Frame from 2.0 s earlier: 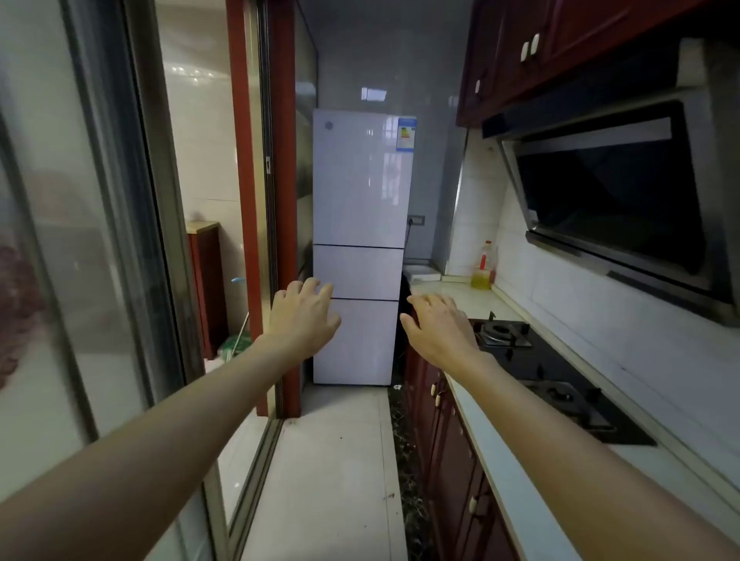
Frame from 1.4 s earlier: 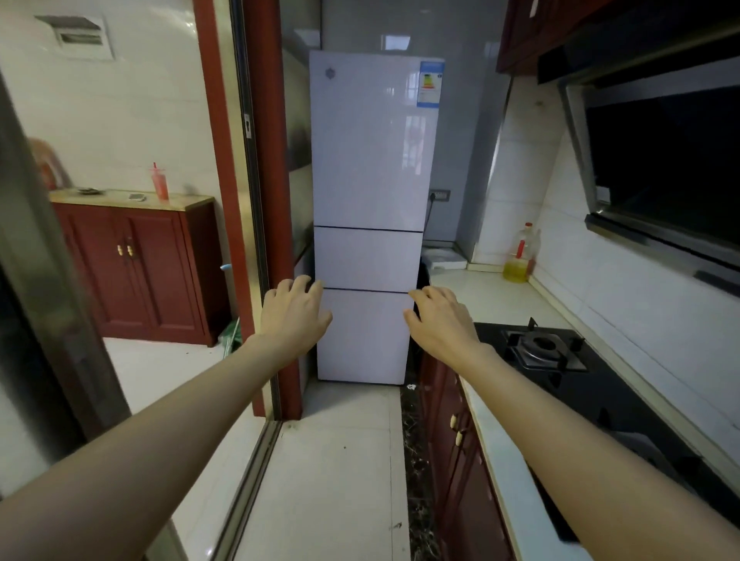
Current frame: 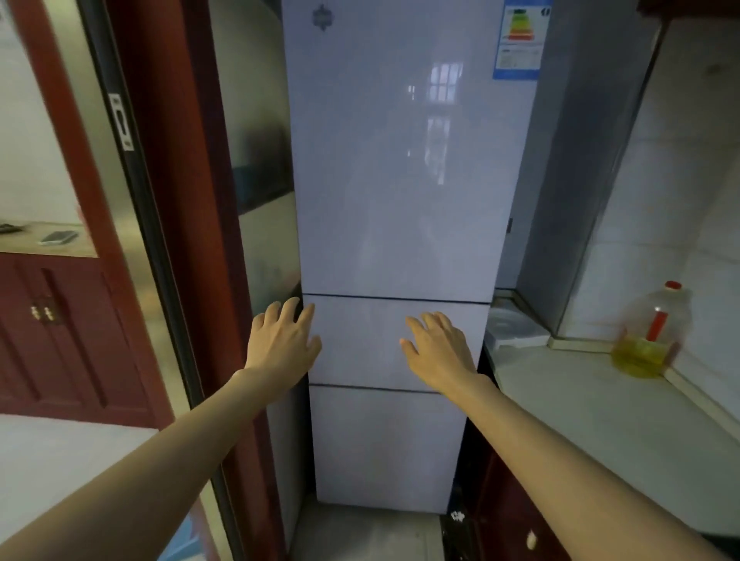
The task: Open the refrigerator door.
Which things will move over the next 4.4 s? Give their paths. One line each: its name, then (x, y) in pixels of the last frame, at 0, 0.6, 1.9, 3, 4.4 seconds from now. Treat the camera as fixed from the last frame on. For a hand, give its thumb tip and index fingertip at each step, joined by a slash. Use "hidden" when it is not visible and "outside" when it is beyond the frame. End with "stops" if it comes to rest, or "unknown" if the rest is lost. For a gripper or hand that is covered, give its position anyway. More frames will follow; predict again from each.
upper refrigerator door: (407, 156) (407, 156) (387, 156) (407, 156) (555, 171)
left hand: (317, 333)/(310, 300) (306, 286)/(301, 268) (281, 259)/(275, 236) (274, 303)/(269, 276) (490, 329)/(494, 292)
right hand: (405, 336)/(411, 315) (358, 276)/(362, 264) (291, 239)/(295, 223) (310, 292)/(300, 261) (581, 383)/(610, 330)

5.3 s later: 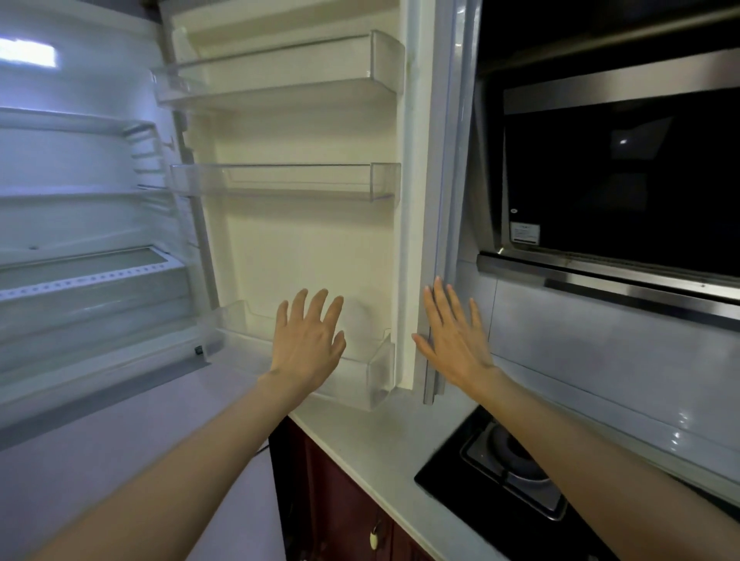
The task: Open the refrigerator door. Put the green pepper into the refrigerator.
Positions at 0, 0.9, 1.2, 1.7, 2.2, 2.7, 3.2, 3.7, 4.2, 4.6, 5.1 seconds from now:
upper refrigerator door: (312, 191) (316, 189) (318, 188) (343, 273) stops
left hand: (339, 332)/(334, 298) (351, 324)/(346, 292) (342, 325)/(338, 292) (331, 346)/(326, 314) (378, 472)/(370, 441) outside unknown
right hand: (417, 334)/(432, 290) (420, 316)/(436, 274) (420, 313)/(435, 274) (421, 311)/(435, 287) (474, 477)/(483, 442) outside unknown

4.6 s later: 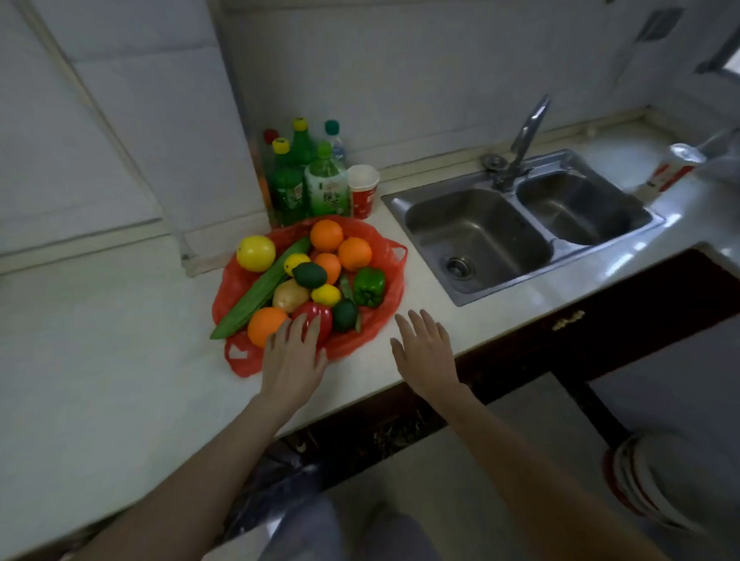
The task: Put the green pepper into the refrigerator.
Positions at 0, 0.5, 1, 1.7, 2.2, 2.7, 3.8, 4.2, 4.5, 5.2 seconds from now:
green bell pepper: (369, 287) (369, 287) (366, 284) (366, 283) (357, 251) (282, 352) hidden hidden hidden hidden
dark green lime: (309, 274) (309, 274) (317, 275) (303, 277) (270, 272) (166, 459) hidden hidden hidden hidden
left hand: (320, 359)/(313, 325) (318, 301)/(314, 270) (315, 292)/(320, 265) (308, 293)/(306, 265) (278, 288)/(270, 256) (186, 468)/(153, 441) unknown
right hand: (395, 352)/(403, 328) (371, 294)/(376, 282) (353, 287)/(361, 257) (343, 277)/(362, 262) (341, 259)/(352, 225) (280, 380)/(271, 330) unknown

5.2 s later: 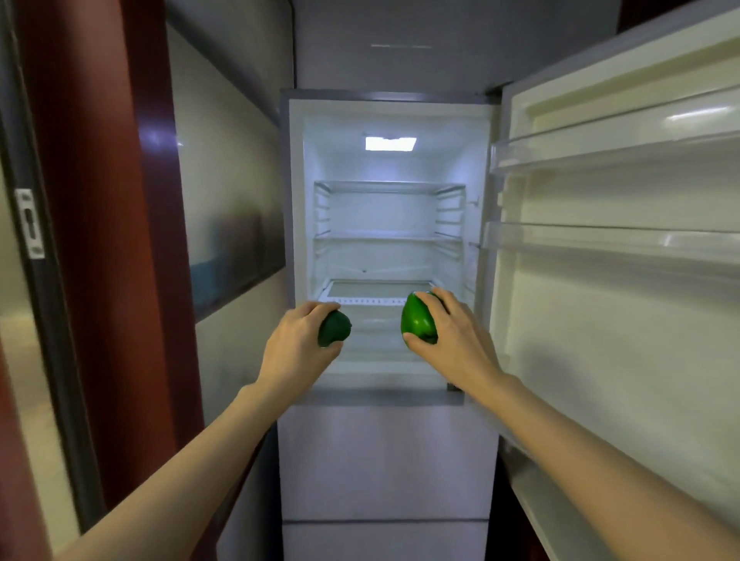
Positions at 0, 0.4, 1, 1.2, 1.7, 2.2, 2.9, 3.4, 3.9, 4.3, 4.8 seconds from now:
green bell pepper: (420, 318) (390, 251) (378, 213) (366, 213) (350, 222) (354, 219) (355, 224) (355, 224) hidden hidden hidden
dark green lime: (334, 327) (344, 276) (348, 234) (346, 234) (340, 233) (346, 238) (388, 290) (494, 350) (534, 389) (515, 392) (515, 392)
left hand: (339, 341)/(336, 303) (348, 285)/(347, 258) (352, 242)/(350, 223) (349, 241)/(348, 222) (343, 239)/(341, 220) (350, 245)/(348, 227) (395, 301)/(394, 279) (504, 368)/(510, 340) (529, 408)/(551, 397) (540, 392)/(553, 375) (591, 496)/(612, 476)
right hand: (407, 333)/(419, 291) (385, 264)/(394, 234) (371, 219)/(379, 201) (358, 219)/(365, 203) (343, 224)/(345, 215) (352, 221)/(355, 208) (416, 270)/(418, 266) (543, 382)/(552, 370) (624, 425)/(637, 418) (619, 440)/(636, 426) outside

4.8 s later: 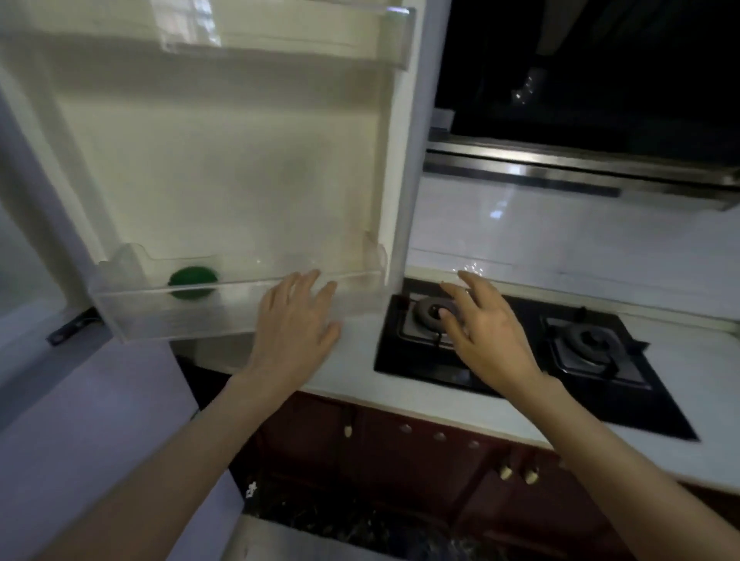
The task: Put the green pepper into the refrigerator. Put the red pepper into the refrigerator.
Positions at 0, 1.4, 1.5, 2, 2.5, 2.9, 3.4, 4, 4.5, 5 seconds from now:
left hand: (333, 319)/(325, 292) outside outside outside outside outside outside outside outside outside
right hand: (447, 310)/(450, 287) outside outside outside outside outside outside outside outside outside

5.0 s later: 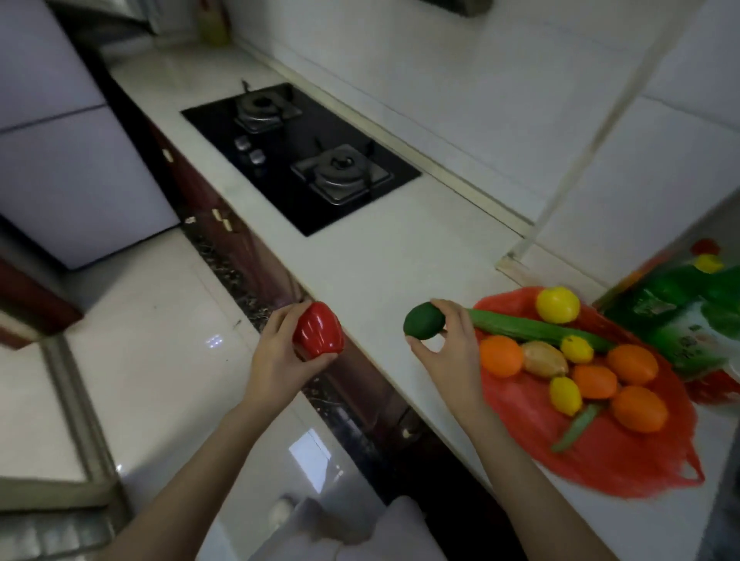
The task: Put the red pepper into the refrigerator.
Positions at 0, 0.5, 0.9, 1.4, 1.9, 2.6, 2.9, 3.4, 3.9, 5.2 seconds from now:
red bell pepper: (318, 331) (57, 325) outside outside outside outside outside outside outside outside
dark green lime: (423, 322) (157, 264) (42, 159) outside outside outside outside outside outside hidden
left hand: (335, 357)/(310, 301) (86, 339)/(24, 299) outside outside outside outside outside outside outside outside
right hand: (410, 341)/(428, 304) (165, 288)/(166, 242) (65, 189)/(53, 145) (10, 58)/outside outside outside outside outside outside outside

